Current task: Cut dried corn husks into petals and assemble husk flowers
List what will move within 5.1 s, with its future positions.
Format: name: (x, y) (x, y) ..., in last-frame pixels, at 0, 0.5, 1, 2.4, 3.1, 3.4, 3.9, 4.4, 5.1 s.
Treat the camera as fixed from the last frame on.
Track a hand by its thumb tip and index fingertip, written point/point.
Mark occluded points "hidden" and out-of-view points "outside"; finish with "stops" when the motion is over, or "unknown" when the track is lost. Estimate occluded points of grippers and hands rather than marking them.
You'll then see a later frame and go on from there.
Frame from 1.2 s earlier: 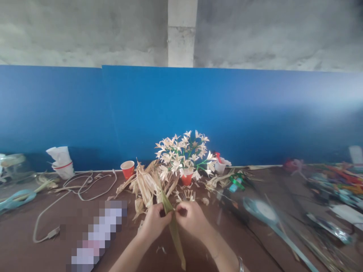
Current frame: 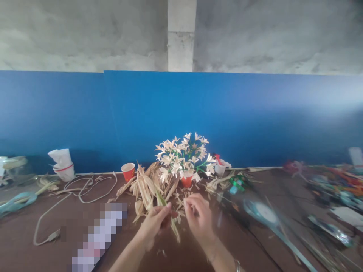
thin corn husk strip: (179, 207) (170, 212) (175, 212) (173, 211) (173, 209) (172, 210) (172, 207) (173, 203) (171, 208)
left hand: (171, 201)/(172, 216) (175, 214)/(168, 221) (170, 216)/(174, 219) (169, 212)/(173, 214) (172, 210)/(173, 216) (170, 212)/(169, 215) (165, 213)/(164, 213) (171, 204)/(174, 208) (170, 210)/(171, 210)
right hand: (188, 205)/(184, 205) (176, 216)/(173, 216) (177, 215)/(179, 218) (176, 214)/(175, 215) (175, 211)/(173, 211) (175, 212)/(172, 211) (183, 203)/(179, 205) (180, 206)/(176, 206) (176, 211)/(171, 211)

